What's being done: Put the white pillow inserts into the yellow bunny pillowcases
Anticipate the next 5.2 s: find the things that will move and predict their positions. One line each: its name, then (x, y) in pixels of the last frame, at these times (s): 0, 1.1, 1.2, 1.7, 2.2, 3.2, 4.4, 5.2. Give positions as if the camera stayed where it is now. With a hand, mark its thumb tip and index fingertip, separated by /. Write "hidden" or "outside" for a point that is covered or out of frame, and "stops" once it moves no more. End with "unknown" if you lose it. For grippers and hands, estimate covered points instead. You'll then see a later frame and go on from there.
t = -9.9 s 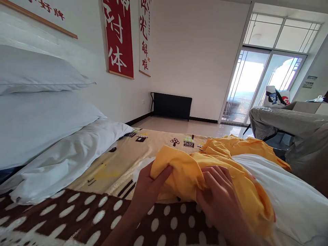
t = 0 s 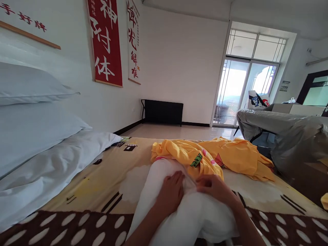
white pillow insert: (179, 205) (195, 236) stops
yellow bunny pillowcase: (187, 156) (186, 162) (187, 162) (187, 163) (186, 161) hidden (196, 190) (184, 193)
left hand: (180, 185)/(186, 173) (184, 198)/(195, 186) (182, 197)/(190, 187) (172, 188)/(175, 194) (153, 169)/(156, 170) unknown
right hand: (198, 187)/(196, 182) (191, 204)/(189, 209) (195, 196)/(191, 194) (221, 180)/(214, 179) (227, 175)/(221, 174) (240, 197)/(228, 195) (243, 168)/(242, 166) (204, 196)/(200, 185)

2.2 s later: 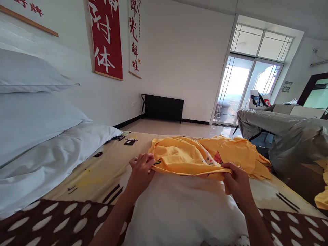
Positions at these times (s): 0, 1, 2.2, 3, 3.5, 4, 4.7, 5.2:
yellow bunny pillowcase: (186, 157) hidden (195, 185) (183, 188) (182, 190) (179, 184) (182, 181) (178, 174)
right hand: (226, 172)/(221, 171) (239, 193)/(227, 191) (242, 165)/(241, 164) (203, 191)/(199, 181) (216, 196)/(220, 199) (219, 200)/(218, 197) (199, 218)/(188, 209) (230, 200)/(221, 200)

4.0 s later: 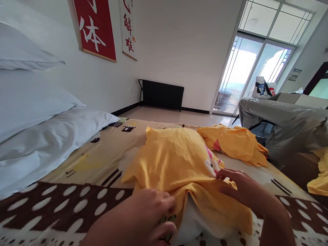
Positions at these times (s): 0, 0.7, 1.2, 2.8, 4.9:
white pillow insert: (195, 219) (195, 219) (195, 219) (195, 219) (191, 141)
yellow bunny pillowcase: (177, 171) (180, 168) (176, 161) (187, 155) (177, 139)
left hand: (173, 223)/(173, 218) (172, 214)/(182, 209) (154, 191)/(164, 187) (118, 145)/(120, 138) (130, 114)/(133, 119)
right hand: (218, 187)/(216, 183) (196, 204)/(185, 195) (229, 186)/(218, 186) unknown

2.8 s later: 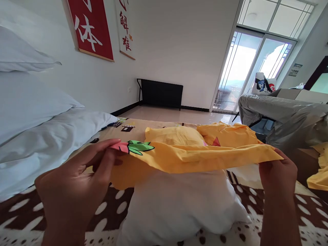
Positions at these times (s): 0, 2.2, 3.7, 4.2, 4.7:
white pillow insert: (182, 202) (186, 140) (192, 176) (179, 176) (178, 174)
yellow bunny pillowcase: (184, 154) (174, 138) stops
left hand: (111, 144)/(114, 138) (124, 114)/(128, 118) (159, 180)/(158, 194) (182, 169)/(176, 179) (196, 181)/(189, 184)

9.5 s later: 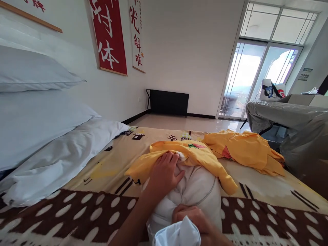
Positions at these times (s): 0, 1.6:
left hand: (181, 169)/(180, 161) (171, 163)/(170, 163)
right hand: (177, 237)/(193, 237) (193, 201)/(188, 206)

